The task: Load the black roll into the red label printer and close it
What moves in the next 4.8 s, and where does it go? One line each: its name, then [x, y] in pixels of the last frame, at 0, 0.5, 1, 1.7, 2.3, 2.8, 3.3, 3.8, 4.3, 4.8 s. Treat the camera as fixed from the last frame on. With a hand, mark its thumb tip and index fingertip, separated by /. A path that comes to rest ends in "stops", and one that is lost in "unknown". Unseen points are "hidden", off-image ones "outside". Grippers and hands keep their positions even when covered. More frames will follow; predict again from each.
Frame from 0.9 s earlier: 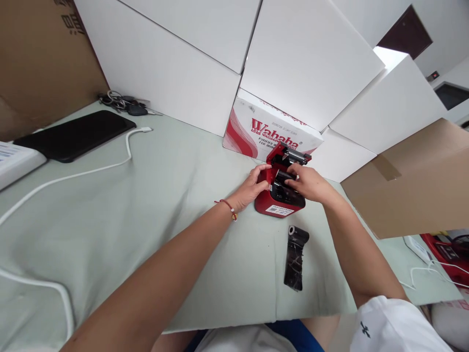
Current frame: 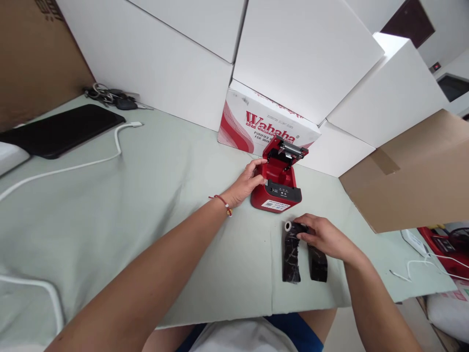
black roll with crinkled tail: [292, 251] [280, 182] [281, 184] [280, 189] [280, 189] [280, 189] [280, 189] [280, 189] [278, 182] [279, 181]
left hand: [264, 180]/[267, 162] [265, 181]/[268, 162] [266, 180]/[269, 162] [264, 181]/[263, 154] [265, 167]/[275, 171] [264, 181]/[272, 170] [266, 182]/[261, 147] [267, 183]/[262, 150] [266, 181]/[266, 159] [266, 181]/[270, 163]
right hand: [298, 233]/[291, 227] [282, 180]/[275, 180] [277, 179]/[270, 179] [312, 144]/[307, 140] [304, 180]/[289, 185] [301, 182]/[290, 177] [297, 209]/[287, 199] [297, 193]/[289, 191] [277, 185]/[270, 179] [282, 183]/[276, 178]

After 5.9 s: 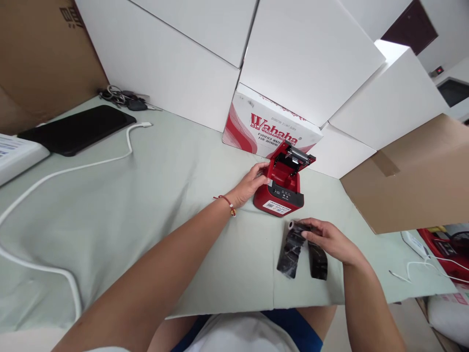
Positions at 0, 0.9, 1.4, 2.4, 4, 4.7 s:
black roll with loose tail: [317, 257] [296, 211] [285, 195] [284, 193] [281, 200] [281, 208]
black roll with crinkled tail: [292, 248] [289, 258] stops
left hand: [270, 180]/[272, 166] [270, 180]/[271, 166] [270, 179]/[271, 166] [270, 180]/[271, 166] [272, 196]/[268, 190] [272, 185]/[263, 177]
right hand: [300, 231]/[294, 228] [305, 191]/[299, 192] [282, 181]/[278, 183] [315, 149]/[310, 145] [296, 215]/[287, 203] [308, 192]/[287, 183]

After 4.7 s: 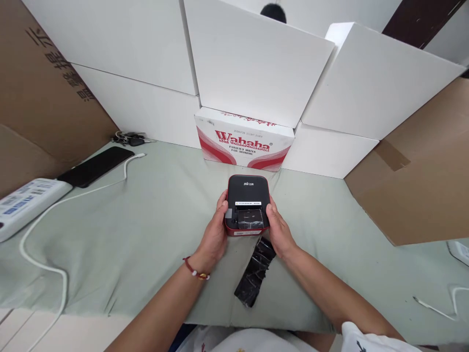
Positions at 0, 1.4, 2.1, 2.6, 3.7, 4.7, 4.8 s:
black roll with loose tail: [248, 218] [248, 209] [247, 206] [247, 201] [284, 247] [250, 236] [250, 236]
black roll with crinkled tail: [255, 272] [255, 272] [255, 272] [255, 272] [255, 272] [247, 204] [246, 203]
left hand: [227, 197]/[231, 188] [232, 215]/[232, 181] stops
right hand: [269, 201]/[261, 191] [255, 196]/[250, 198] [263, 195]/[256, 200] [259, 202]/[253, 200] [290, 228]/[289, 226] [253, 196]/[247, 197] [253, 195]/[245, 196]

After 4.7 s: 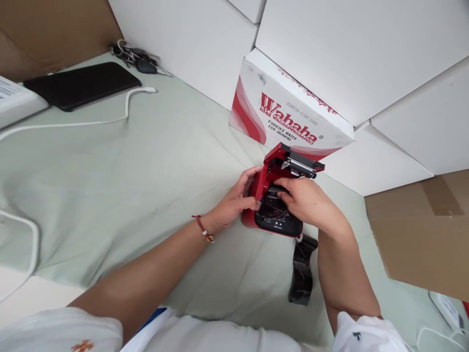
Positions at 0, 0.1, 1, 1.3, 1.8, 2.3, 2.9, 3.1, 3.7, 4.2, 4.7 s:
black roll with crinkled tail: [274, 202] [274, 202] [275, 208] [275, 208] [275, 208] [275, 208] [275, 208] [275, 208] [275, 201] [305, 232] [274, 261]
left hand: [257, 207]/[264, 169] [257, 207]/[265, 169] [260, 207]/[265, 169] [260, 207]/[263, 169] [257, 205]/[270, 176] [258, 208]/[266, 192] [257, 207]/[261, 171] [258, 207]/[263, 175] stops
right hand: [280, 193]/[270, 190] [281, 193]/[269, 189] [291, 186]/[282, 184] [313, 177]/[324, 150] [306, 214]/[287, 204] [301, 212]/[286, 204] [295, 239]/[279, 233] [301, 215]/[285, 212] [278, 196]/[277, 192] [311, 223]/[308, 220] [305, 241]/[302, 232]

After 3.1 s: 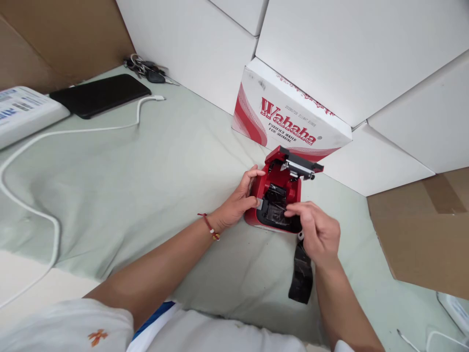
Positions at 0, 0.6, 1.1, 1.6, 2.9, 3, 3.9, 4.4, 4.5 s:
black roll with loose tail: [301, 271] [301, 271] [301, 271] [301, 268] [282, 218] stops
black roll with crinkled tail: [276, 204] [276, 200] [305, 229] [276, 258] stops
left hand: [260, 205]/[264, 175] [259, 204]/[265, 177] [259, 204]/[264, 177] [259, 203]/[263, 177] [259, 203]/[265, 176] [259, 203]/[264, 175] [260, 196]/[272, 175] [263, 205]/[267, 190] [261, 206]/[267, 181]
right hand: [300, 211]/[285, 209] [279, 196]/[278, 191] [311, 221]/[309, 219] [307, 240]/[304, 231] [277, 196]/[270, 197] [278, 194]/[270, 195] [300, 197]/[288, 195] [296, 200]/[284, 203] [298, 204]/[285, 205]

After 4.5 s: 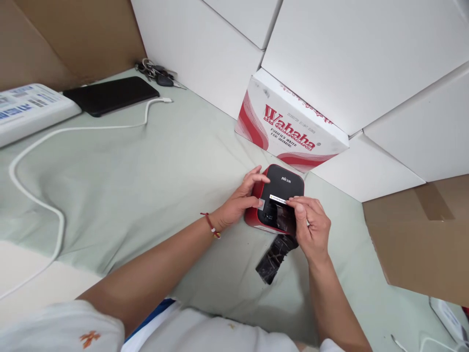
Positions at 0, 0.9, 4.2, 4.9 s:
black roll with loose tail: [284, 218] [285, 213] [298, 272] [298, 272]
right hand: [297, 206]/[285, 207] [280, 199]/[276, 198] unknown

